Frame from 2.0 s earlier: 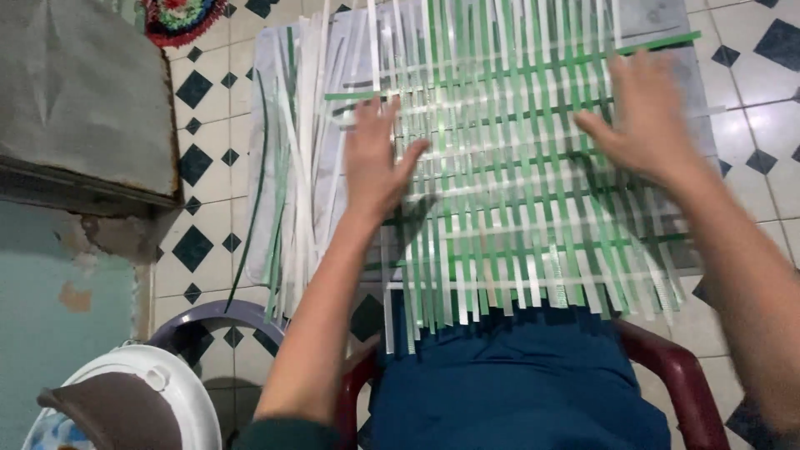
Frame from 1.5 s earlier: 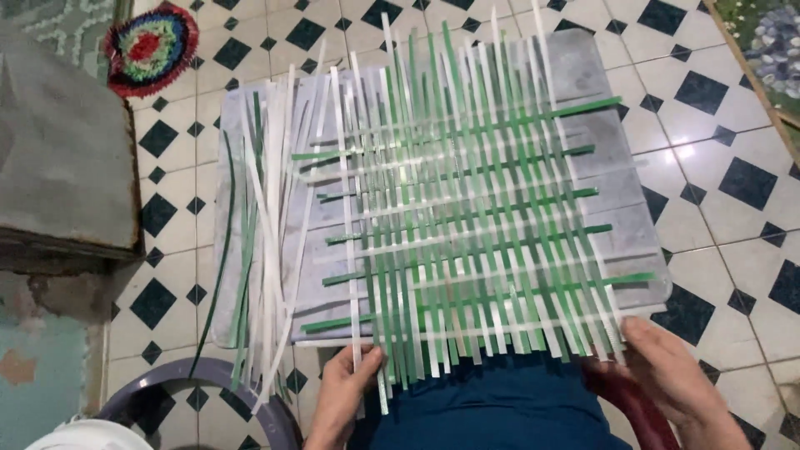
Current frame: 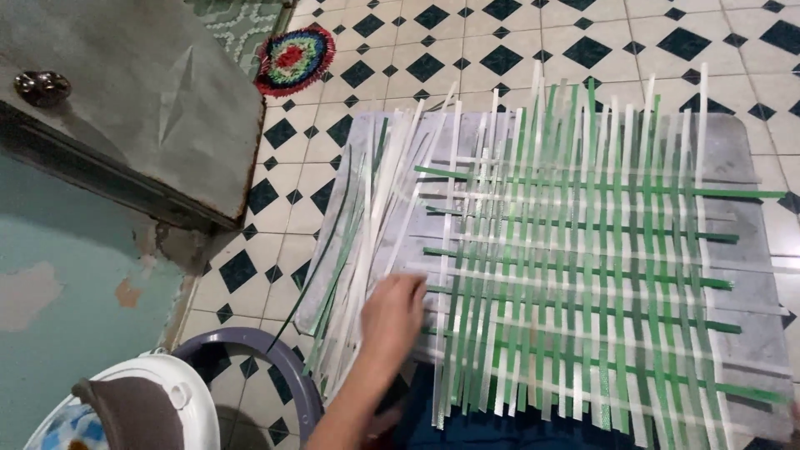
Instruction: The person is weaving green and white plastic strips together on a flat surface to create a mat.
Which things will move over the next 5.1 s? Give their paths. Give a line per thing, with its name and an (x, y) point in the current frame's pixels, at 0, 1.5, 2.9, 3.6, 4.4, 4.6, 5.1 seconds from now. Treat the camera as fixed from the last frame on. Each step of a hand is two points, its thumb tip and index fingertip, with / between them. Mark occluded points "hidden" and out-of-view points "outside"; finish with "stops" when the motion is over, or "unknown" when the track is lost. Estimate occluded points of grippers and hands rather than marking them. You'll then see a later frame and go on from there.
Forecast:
left hand: (424, 292)/(422, 286) (442, 301)/(450, 221) (439, 309)/(451, 222) (443, 298)/(452, 222) (495, 229)/(477, 178) (502, 228)/(480, 173) (546, 278)/(512, 207)
right hand: (724, 325)/(727, 308) (531, 267)/(547, 215) (531, 267)/(548, 213) (530, 267)/(548, 216) (533, 266)/(555, 212) (555, 259)/(577, 206) (683, 218)/(703, 219)

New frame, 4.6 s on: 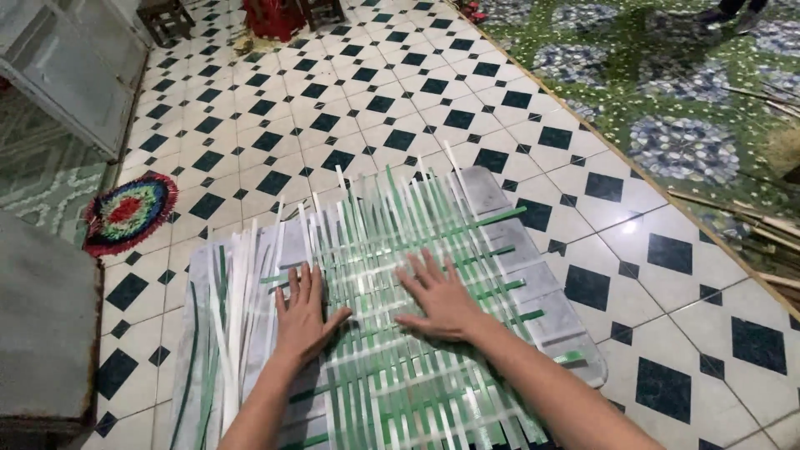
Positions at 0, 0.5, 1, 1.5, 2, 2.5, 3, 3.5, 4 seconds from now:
left hand: (352, 308)/(320, 268) (400, 336)/(354, 287) (400, 336)/(355, 291) (403, 338)/(357, 295) (400, 335)/(352, 292) (275, 307)/(239, 273) outside/(433, 412) outside/(415, 417) outside/(440, 428)
right hand: (396, 318)/(398, 268) (473, 248)/(488, 244) (518, 254)/(515, 252) (515, 299)/(515, 293) (498, 266)/(505, 261) (477, 233)/(474, 208) (477, 368)/(482, 315) (478, 381)/(483, 332) (473, 384)/(483, 335)

